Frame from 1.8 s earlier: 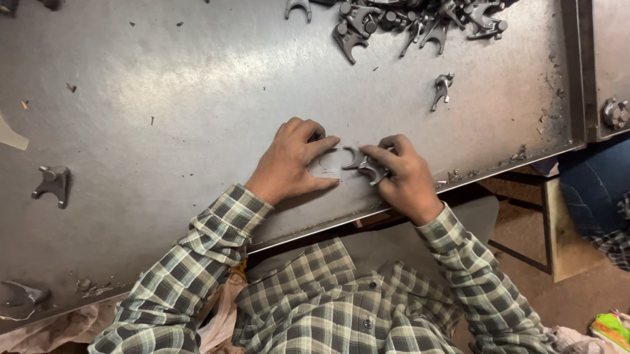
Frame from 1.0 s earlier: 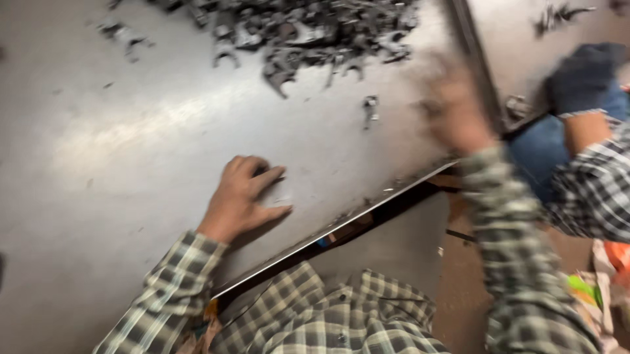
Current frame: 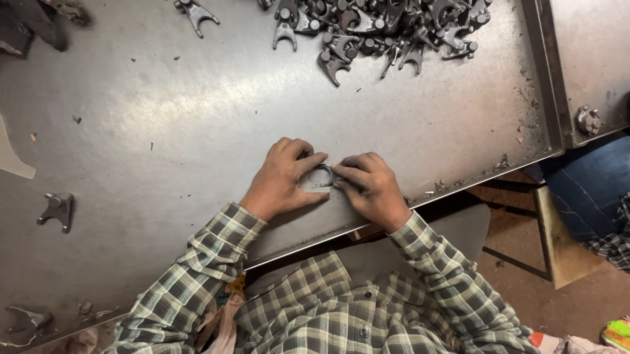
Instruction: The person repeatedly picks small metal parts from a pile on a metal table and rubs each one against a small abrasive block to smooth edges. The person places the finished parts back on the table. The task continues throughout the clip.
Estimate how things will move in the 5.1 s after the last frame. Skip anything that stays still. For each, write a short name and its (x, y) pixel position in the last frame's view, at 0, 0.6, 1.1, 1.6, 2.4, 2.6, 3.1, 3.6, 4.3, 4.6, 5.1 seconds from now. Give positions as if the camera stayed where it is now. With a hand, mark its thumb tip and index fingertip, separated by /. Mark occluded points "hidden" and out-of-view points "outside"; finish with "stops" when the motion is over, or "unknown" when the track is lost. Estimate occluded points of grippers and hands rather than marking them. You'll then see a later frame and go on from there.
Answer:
bunch of grey metal fork parts: (386, 37) (386, 37) (377, 25) (361, 95) (379, 89) stops
grey metal fork part: hidden hidden hidden hidden (346, 186) (339, 179) (386, 191) hidden hidden hidden hidden
grey metal fork part: hidden hidden hidden hidden (347, 154) (347, 154) (347, 154) (342, 161) (370, 188) hidden hidden
grey metal fork part: hidden hidden hidden hidden (359, 140) (359, 140) (359, 140) (359, 140) (359, 140) (359, 140) (338, 179)
right hand: (339, 184)/(335, 169) (439, 41)/(470, 1) (357, 2)/outside (359, 115)/(383, 75) (351, 192)/(351, 172) (345, 189)/(343, 168) (383, 193)/(377, 178) (353, 168)/(356, 150) (385, 196)/(380, 179) (416, 153)/(432, 128) (352, 184)/(355, 165)

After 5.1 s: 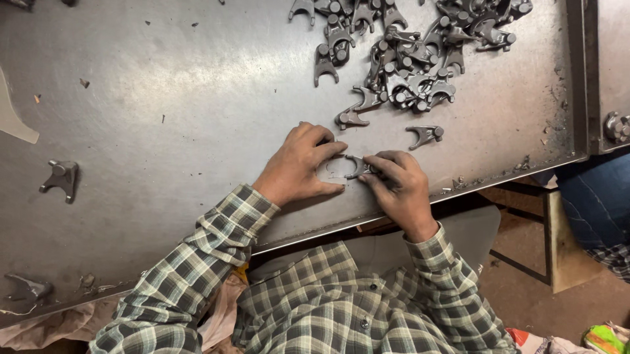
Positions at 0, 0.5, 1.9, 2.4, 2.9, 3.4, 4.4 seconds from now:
grey metal fork part: (361, 167) (403, 182) hidden hidden hidden hidden hidden
grey metal fork part: (425, 136) (425, 136) (407, 173) hidden hidden hidden hidden
grey metal fork part: (350, 119) (350, 119) (350, 119) (338, 144) (377, 163) (381, 172) hidden
grey metal fork part: (368, 98) (368, 98) (368, 98) (368, 98) (368, 98) (368, 98) (413, 114)
left hand: (338, 189)/(342, 146) (339, 187)/(342, 147) (341, 188)/(344, 147) (340, 189)/(338, 131) (341, 189)/(338, 144) (342, 187)/(340, 148) (335, 188)/(336, 146)
right hand: (363, 176)/(369, 156) (413, 182)/(410, 164) (408, 179)/(410, 161) (347, 132)/(335, 111) (381, 171)/(386, 151) (393, 176)/(388, 162) (381, 134)/(374, 113)

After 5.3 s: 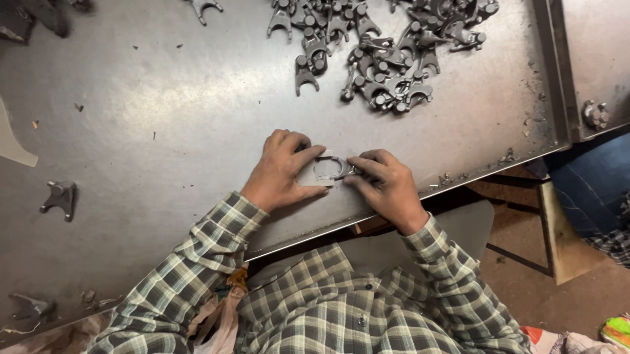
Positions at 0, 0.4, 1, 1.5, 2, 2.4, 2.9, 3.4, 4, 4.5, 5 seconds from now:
small flat notched metal block: (316, 173) (317, 172) (319, 172) (320, 171) (321, 172) (325, 172) (327, 169) (328, 169) (327, 169) (327, 169) (323, 171)
grey metal fork part: (344, 168) (356, 173) hidden hidden hidden hidden hidden hidden hidden hidden hidden
grey metal fork part: hidden hidden hidden (361, 159) (344, 166) (503, 125) hidden hidden hidden hidden hidden
grey metal fork part: (348, 86) (348, 86) (348, 86) (348, 86) (348, 86) (348, 86) (340, 105) (353, 163) (354, 168) hidden hidden
grey metal fork part: hidden hidden hidden hidden hidden hidden hidden hidden hidden (396, 102) (362, 163)
left hand: (322, 191)/(320, 149) (324, 190)/(322, 149) (324, 191)/(323, 149) (328, 189)/(326, 149) (330, 189)/(328, 149) (333, 190)/(331, 150) (332, 188)/(331, 148) (335, 187)/(333, 147) (336, 185)/(334, 146) (333, 187)/(331, 146) (329, 189)/(327, 148)
right hand: (349, 181)/(351, 160) (367, 182)/(362, 165) (362, 101)/(362, 66) (363, 163)/(371, 142) (353, 173)/(354, 156) (494, 116)/(503, 106) (343, 115)/(350, 100) (366, 170)/(368, 152) (374, 175)/(371, 159) (385, 117)/(401, 97) (372, 170)/(373, 147)

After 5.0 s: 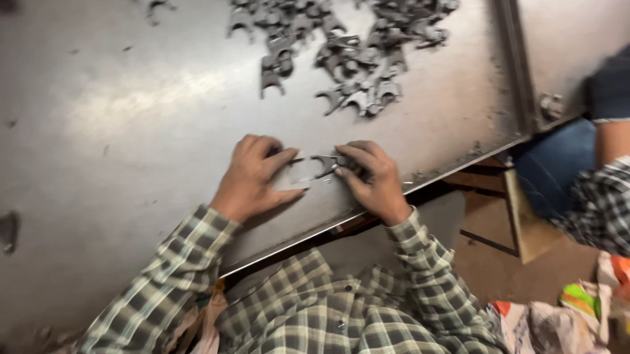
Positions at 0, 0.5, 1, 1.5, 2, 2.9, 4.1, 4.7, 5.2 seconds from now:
grey metal fork part: hidden (375, 103) (374, 108) (328, 168) (343, 178) hidden hidden hidden hidden
grey metal fork part: (358, 99) (358, 99) (358, 99) (358, 99) (358, 99) (337, 162) hidden hidden hidden
grey metal fork part: (334, 98) (334, 98) (334, 98) (334, 98) (334, 98) (334, 98) (338, 104) (313, 167) hidden
right hand: (339, 172)/(339, 149) (337, 177)/(332, 163) (367, 121)/(381, 103) (337, 177)/(335, 164) (361, 182)/(353, 172) (344, 170)/(343, 151) (351, 108)/(347, 86) (329, 174)/(326, 157) (450, 100)/(451, 72)

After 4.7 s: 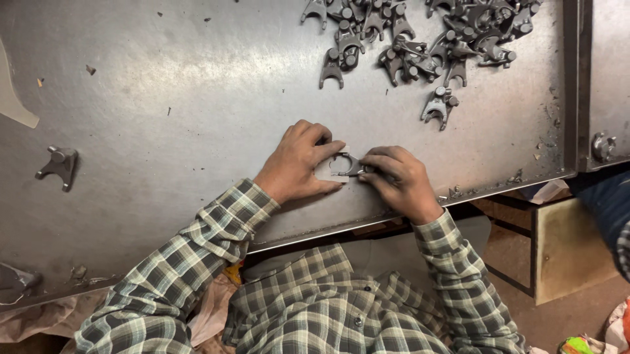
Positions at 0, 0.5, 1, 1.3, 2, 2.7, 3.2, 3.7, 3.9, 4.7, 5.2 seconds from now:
grey metal fork part: (437, 106) (437, 106) (404, 157) (361, 166) (357, 164) hidden hidden hidden hidden hidden hidden
grey metal fork part: (448, 107) (448, 107) (448, 107) (448, 107) (448, 107) (421, 119) (355, 163) hidden hidden hidden hidden
grey metal fork part: hidden hidden hidden hidden hidden hidden hidden hidden (460, 84) (360, 163) (349, 158)
right hand: (363, 177)/(365, 159) (499, 125)/(506, 97) (405, 167)/(413, 148) (370, 174)/(372, 157) (367, 174)/(368, 158) (422, 126)/(427, 108) (359, 175)/(360, 157) (564, 127)/(593, 115) (450, 87)/(459, 72) (367, 172)/(367, 159) (358, 167)/(357, 157)

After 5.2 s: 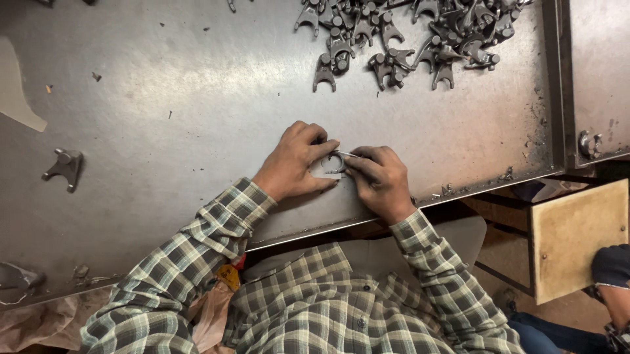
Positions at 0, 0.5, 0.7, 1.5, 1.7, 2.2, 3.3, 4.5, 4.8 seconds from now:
grey metal fork part: (401, 57) (401, 57) (401, 57) (345, 166) (349, 170) hidden hidden hidden hidden
grey metal fork part: hidden hidden hidden (402, 74) (402, 74) (402, 74) (360, 170) hidden hidden
right hand: (351, 170)/(350, 159) (464, 136)/(473, 123) (405, 97)/(420, 84) (356, 179)/(352, 165) (373, 185)/(363, 175) (446, 110)/(460, 77) (362, 178)/(365, 157) (488, 237)/(501, 232) (432, 272)/(435, 274)

